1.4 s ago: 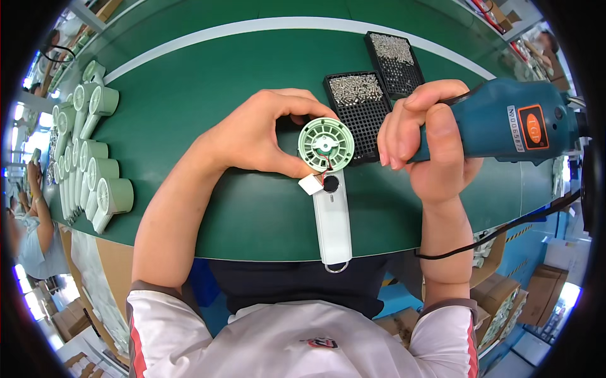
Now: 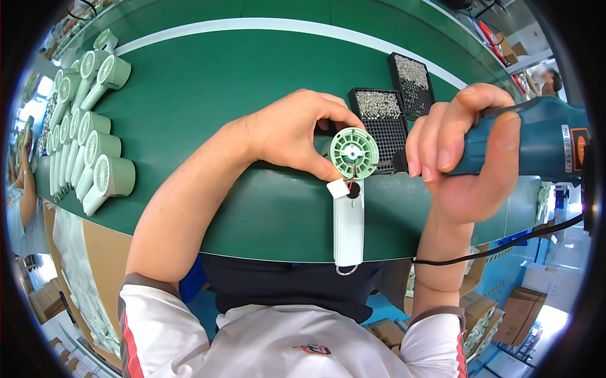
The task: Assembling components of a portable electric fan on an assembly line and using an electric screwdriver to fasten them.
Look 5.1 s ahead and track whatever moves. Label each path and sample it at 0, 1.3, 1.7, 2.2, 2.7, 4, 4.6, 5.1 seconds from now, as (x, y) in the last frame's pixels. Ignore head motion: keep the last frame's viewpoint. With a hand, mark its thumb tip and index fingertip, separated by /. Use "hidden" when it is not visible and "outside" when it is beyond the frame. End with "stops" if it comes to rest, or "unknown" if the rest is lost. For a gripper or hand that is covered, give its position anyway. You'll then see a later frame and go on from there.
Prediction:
pale green handheld fan: (349, 197) (337, 186) (334, 184) (291, 163) (266, 142) (487, 139) (495, 133) (498, 135)
teal electric screwdriver: (511, 142) (488, 196) (444, 172) stops
left hand: (336, 180)/(358, 134) (321, 168)/(345, 125) (328, 166)/(350, 115) (299, 120)/(337, 76) (261, 106)/(330, 63) (316, 118)/(328, 84) (332, 120)/(338, 91) (350, 128)/(352, 108)
right hand: (522, 125)/(464, 81) (468, 166)/(483, 150) (448, 166)/(447, 146) (452, 171)/(447, 144) (450, 206)/(454, 191) (481, 148)/(489, 150) (489, 135)/(496, 140) (481, 78)/(484, 65)

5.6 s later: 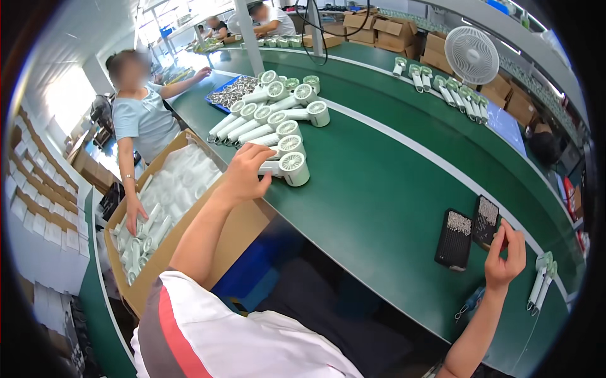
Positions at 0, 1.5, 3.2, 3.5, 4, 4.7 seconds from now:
pale green handheld fan: (278, 168) (465, 194) (497, 208) (494, 209) (481, 196) (491, 203)
left hand: (269, 171)/(276, 153) (473, 204)/(464, 191) (485, 238)/(486, 229) (478, 244)/(479, 239) (479, 229)/(476, 221) (486, 220)/(479, 210)
right hand: (504, 229)/(505, 219) (436, 256)/(464, 226) (467, 257)/(454, 247) (462, 258)/(445, 254) (459, 243)/(451, 233) (467, 248)/(457, 230)

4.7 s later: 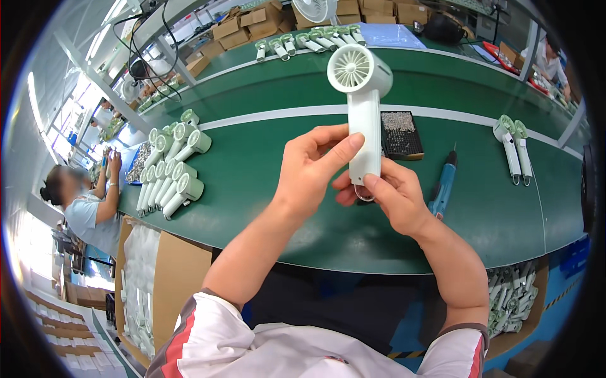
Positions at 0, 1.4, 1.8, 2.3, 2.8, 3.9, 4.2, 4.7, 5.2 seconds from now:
teal electric screwdriver: (444, 187) (444, 187) (444, 187) (444, 187) (472, 180) (378, 136) stops
pale green handheld fan: (364, 115) (342, 135) (322, 138) (333, 161) (335, 165) stops
left hand: (359, 138)/(356, 132) (357, 158)/(360, 165) (336, 156)/(342, 162) (344, 178)/(343, 186) (345, 180)/(340, 188) stops
right hand: (366, 177)/(346, 166) (363, 179)/(349, 182) (394, 147)/(385, 147) (460, 188)/(441, 167) (474, 167)/(467, 144) (400, 131)/(370, 130) (397, 132)/(370, 128) (373, 145)/(364, 147) (382, 140)/(365, 139)

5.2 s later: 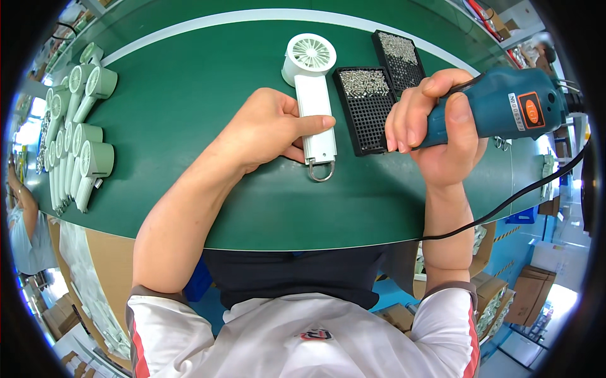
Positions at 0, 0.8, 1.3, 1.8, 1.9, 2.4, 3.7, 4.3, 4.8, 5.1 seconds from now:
teal electric screwdriver: (483, 109) (452, 153) (444, 136) (440, 126) (449, 116) (553, 213) (443, 146) stops
pale green handheld fan: (312, 95) (315, 97) (318, 96) (317, 97) (318, 95) (324, 97) (291, 52) (278, 162) (302, 183) (307, 184)
left hand: (331, 121)/(316, 131) (336, 120)/(318, 130) (336, 121)/(320, 133) (333, 125)/(317, 133) (336, 122)/(320, 131) (340, 130)/(327, 132) (286, 91)/(258, 86) (258, 192)/(243, 183) (310, 210)/(283, 186) (254, 89)/(256, 84)
right hand: (464, 102)/(427, 83) (518, 141)/(460, 93) (486, 119)/(419, 84) (421, 106)/(385, 103) (424, 104)/(389, 99) (529, 182)/(534, 152) (465, 136)/(449, 105) (347, 131)/(326, 92) (340, 146)/(319, 99) (334, 139)/(322, 106)

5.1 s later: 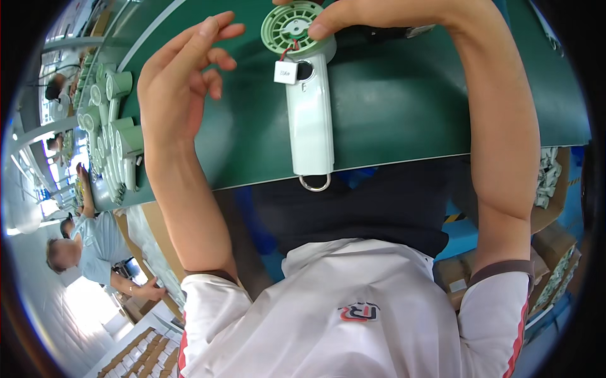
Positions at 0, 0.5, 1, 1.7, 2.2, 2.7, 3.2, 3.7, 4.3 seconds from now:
pale green handheld fan: (308, 90) (296, 92) (293, 96) (268, 88) (245, 89) (250, 86) (249, 92) (248, 92) (276, 93)
left hand: (213, 21)/(229, 19) (243, 14)/(266, 17) (260, 30)/(269, 36) (271, 75)/(253, 24) (257, 79)/(251, 17) (262, 77)/(256, 17) (275, 80)/(260, 23) (290, 76)/(264, 15) (317, 21)/(308, 12)
right hand: (312, 28)/(295, 6) (333, 35)/(327, 19) (312, 44)/(286, 22) (303, 50)/(310, 24) (290, 40)/(296, 14) (279, 29)/(305, 22) (290, 33)/(321, 28) (289, 34)/(301, 36) outside

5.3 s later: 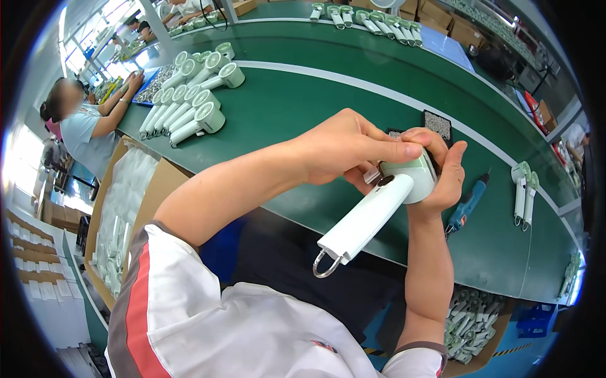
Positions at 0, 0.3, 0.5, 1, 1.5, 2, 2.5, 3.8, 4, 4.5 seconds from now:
pale green handheld fan: (385, 199) (398, 201) (414, 189) (383, 184) (375, 200) (349, 194) (330, 193) (352, 191) (356, 194) (357, 193)
left hand: (414, 149)/(402, 159) (374, 152)/(391, 138) (389, 200)/(406, 138) (387, 182)/(385, 134) (377, 196)/(384, 148) (367, 200)/(365, 148) (356, 216)/(346, 154) (344, 172)/(365, 157) (343, 178)/(364, 165) (352, 158)/(373, 130)
right hand: (466, 150)/(410, 140) (457, 142)/(407, 145) (460, 147)/(422, 139) (459, 147)/(401, 126) (450, 214)/(396, 139) (432, 193)/(388, 144) (456, 192)/(378, 147) (366, 178)/(368, 136) (367, 180)/(370, 134) (369, 184)/(375, 127)

